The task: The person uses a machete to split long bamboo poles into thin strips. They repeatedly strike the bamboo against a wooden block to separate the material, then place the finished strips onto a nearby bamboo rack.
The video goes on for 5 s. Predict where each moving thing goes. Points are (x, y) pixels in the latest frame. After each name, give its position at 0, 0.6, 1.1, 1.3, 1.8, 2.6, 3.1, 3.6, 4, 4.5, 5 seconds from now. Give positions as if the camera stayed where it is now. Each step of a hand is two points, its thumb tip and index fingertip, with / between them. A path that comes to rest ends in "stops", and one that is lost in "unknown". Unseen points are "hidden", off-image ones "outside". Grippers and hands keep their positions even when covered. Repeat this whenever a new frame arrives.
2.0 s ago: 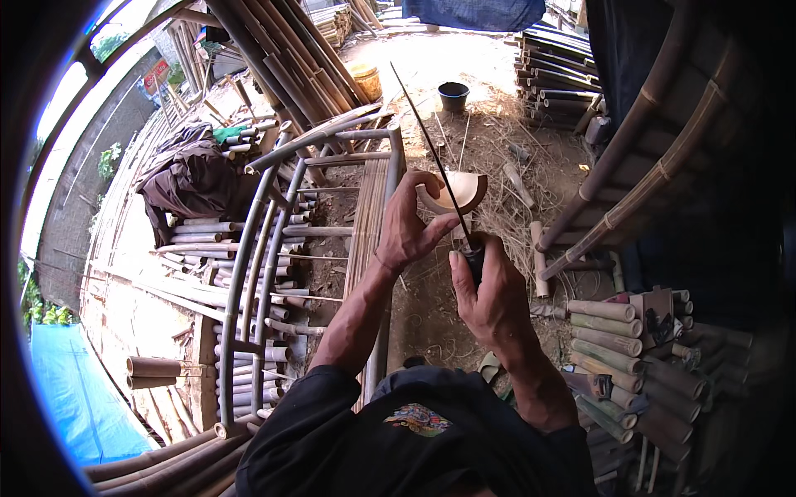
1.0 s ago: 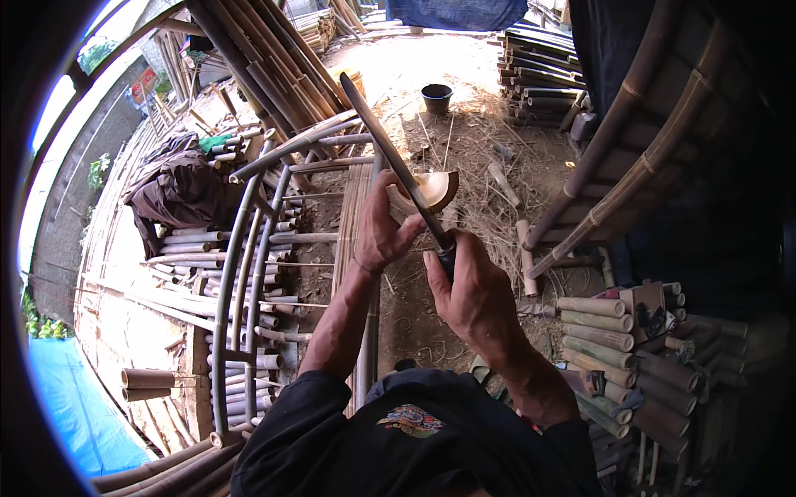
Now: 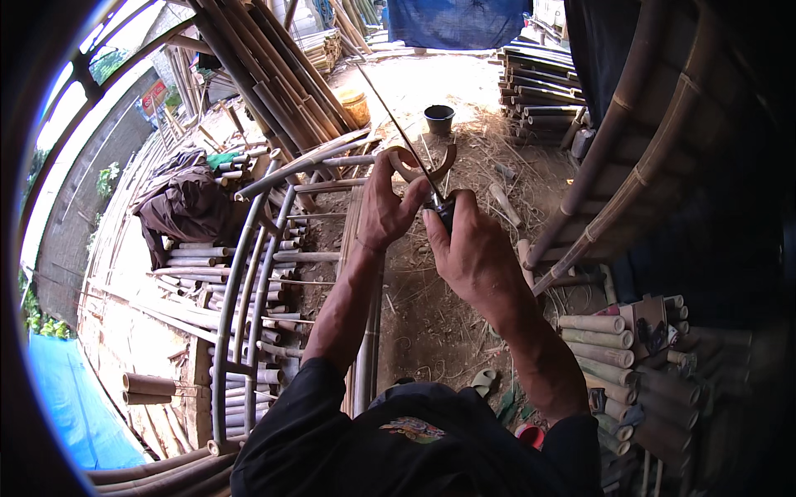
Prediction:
machete with wooden handle: (423, 171) (420, 169) (444, 133) (450, 129) (461, 148) (456, 162) (467, 25) (432, 178) (427, 176) (430, 172) (433, 273)
long split bamboo length: (422, 174) (423, 174) (435, 147) (439, 144) (436, 163) (450, 159) (429, 69) (401, 45) (373, 74) (401, 84) (397, 136)
wide bamboo slat: hidden hidden hidden hidden hidden hidden hidden (448, 52) (409, 80) (424, 97) (373, 143)
left hand: (430, 181)/(409, 159) (429, 180)/(408, 160) (439, 150)/(419, 126) (438, 143)/(419, 116) (525, 112)/(511, 82) (492, 93)/(488, 85) outside outside (400, 14)/(396, 20) (390, 82)/(385, 86) (385, 93)/(376, 97)
right hand: (430, 215)/(456, 216) (431, 215)/(457, 216) (446, 172)/(469, 179) (449, 169)/(472, 177) (446, 154)/(467, 161) (451, 187)/(462, 185) (457, 45)/(474, 52) (432, 170)/(446, 166) (419, 186)/(433, 190) (427, 179)/(435, 184) (435, 286)/(440, 293)

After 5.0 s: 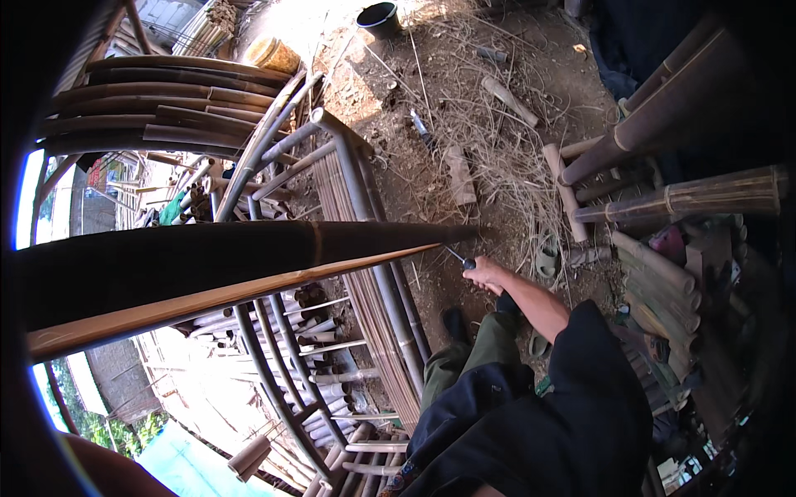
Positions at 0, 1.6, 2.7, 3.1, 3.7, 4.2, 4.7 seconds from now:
machete with wooden handle: (456, 256) (674, 51) (189, 84) (147, 27) (244, 140) (206, 295) (217, 282)
long split bamboo length: (274, 248) (609, 15) (101, 180) (78, 162) (129, 125) (216, 224) (212, 222)
wide bamboo slat: (249, 290) (115, 157) (287, 81) stops
right hand: (464, 275)/(474, 279) (591, 70)/(590, 54) (198, 146)/(205, 131) (155, 86)/(161, 74) (250, 282)/(292, 197) (307, 411)/(331, 357) (308, 397)/(351, 347)

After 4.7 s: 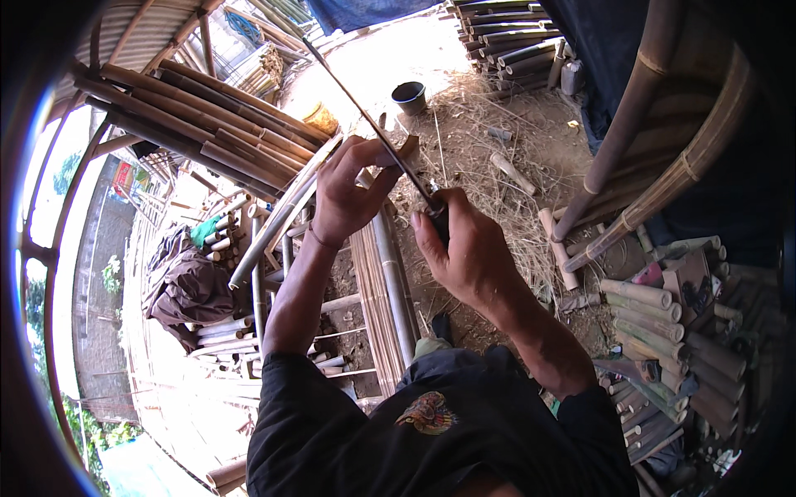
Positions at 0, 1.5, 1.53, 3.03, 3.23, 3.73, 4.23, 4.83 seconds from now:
machete with wooden handle: (403, 166) outside outside (446, 232) (454, 262) (461, 268) (466, 88) (482, 96)
long split bamboo length: (400, 154) (346, 67) (344, 67) (395, 107) (377, 152) (382, 135) (442, 91) (473, 83)
narrow bamboo strip: hidden (387, 28) (387, 29) (372, 137) (364, 171) (374, 150) (408, 128) (236, 187)
left hand: (396, 166)/(389, 147) outside outside (361, 79)/(363, 81) (307, 96)/(312, 100) (325, 100)/(325, 99) (398, 77)/(396, 83) (225, 206)/(230, 203)
right hand: (417, 221)/(436, 208) (371, 23)/(400, 17) (363, 21)/(393, 21) (446, 235)/(454, 235) (457, 272)/(462, 277) (465, 288)/(465, 295) (443, 127)/(443, 116) (458, 125)/(455, 120)

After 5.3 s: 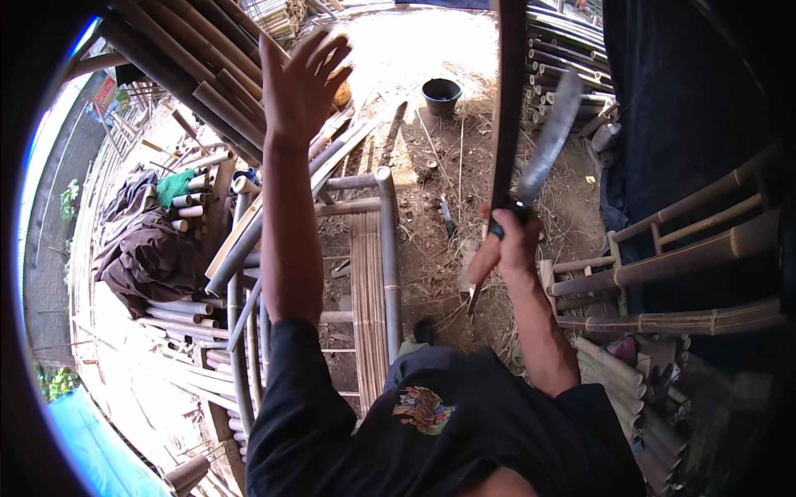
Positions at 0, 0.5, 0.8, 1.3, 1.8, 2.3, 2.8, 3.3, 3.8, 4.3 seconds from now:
machete with wooden handle: (532, 180) (569, 130) (620, 241) (686, 327) (671, 351) (682, 326) (681, 276) (666, 242) (556, 253) (461, 208)
long split bamboo length: (505, 149) (532, 137) (558, 125) (666, 292) (666, 317) (676, 304) (669, 283) (649, 254) (626, 269) (589, 240)
right hand: (500, 210)/(498, 196) (537, 164)/(535, 139) (602, 276)/(603, 252) (664, 376)/(661, 359) (653, 393)/(649, 373) (663, 371)/(652, 360) (679, 299)/(656, 299) (648, 285)/(623, 288) (542, 308)/(539, 299) (456, 244)/(462, 250)

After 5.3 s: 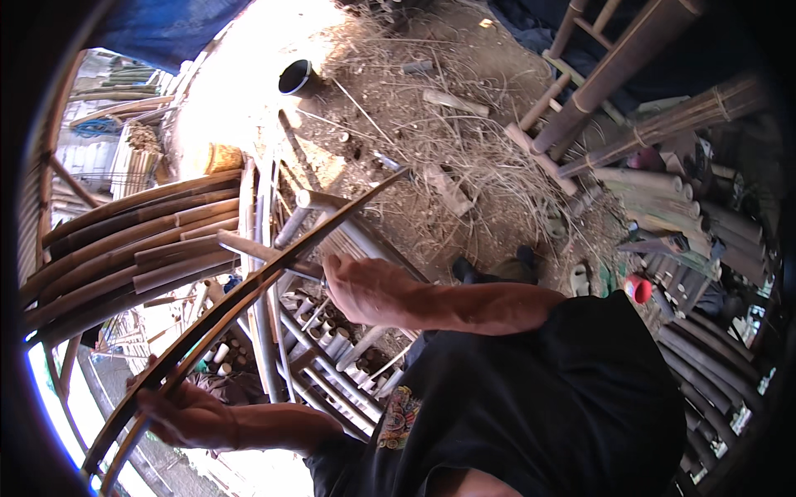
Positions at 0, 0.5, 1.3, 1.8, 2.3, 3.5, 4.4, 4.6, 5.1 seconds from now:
machete with wooden handle: (302, 267) (418, 251) (469, 222) (520, 195) (466, 38) (194, 31) (406, 376) (364, 362) (345, 312)
long split bamboo length: (255, 283) (311, 230) (383, 232) (352, 127) outside (317, 221) (368, 359) (374, 360) (397, 350)
thin bamboo strip: (205, 344) (285, 291) (337, 325) (321, 255) (224, 230) (264, 260) stops
left hand: (143, 391)/(143, 371) (243, 250)/(248, 247) (186, 237)/(205, 242) (261, 135)/(269, 141) (43, 314)/(63, 297) (348, 236)/(356, 232) (436, 385)/(439, 376) (451, 393)/(452, 384) (473, 399)/(467, 390)
right hand: (336, 287)/(348, 276) (425, 272)/(435, 268) (478, 241)/(484, 243) (517, 216)/(518, 215) (456, 81)/(450, 76) (192, 46)/(196, 62) (416, 366)/(415, 325) (411, 370)/(410, 328) (388, 332)/(400, 287)

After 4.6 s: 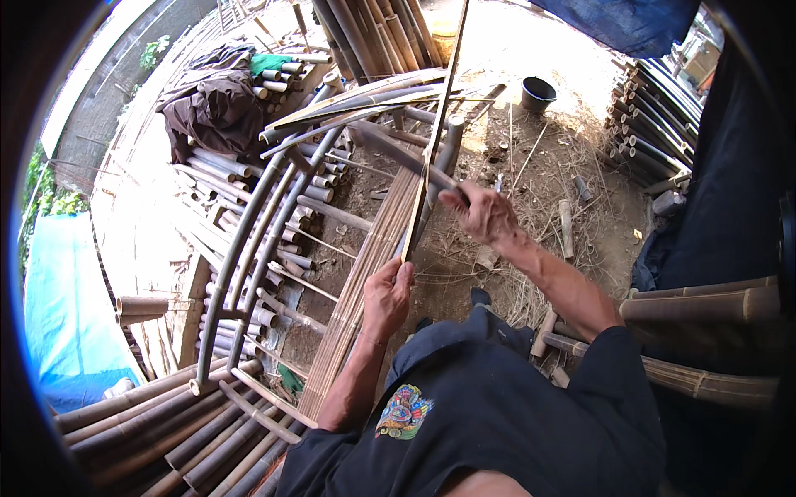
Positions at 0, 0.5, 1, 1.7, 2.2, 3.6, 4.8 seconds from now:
machete with wooden handle: (425, 170) (470, 145) (564, 95) (510, 185) (521, 152) (571, 125) (491, 207)
long split bamboo length: (424, 180) (444, 196) (491, 198) (522, 159) (519, 183) (529, 188) (377, 140)
left hand: (410, 263)/(409, 266) (412, 287)/(412, 280) (409, 337)/(409, 336) (509, 195)/(507, 190) (509, 218)/(503, 209) (480, 243)/(508, 262) (409, 154)/(405, 156)
right hand: (442, 207)/(459, 205) (473, 178)/(491, 187) (571, 106)/(580, 124) (538, 193)/(544, 190) (547, 172)/(549, 181) (555, 128)/(551, 143) (480, 208)/(473, 219)

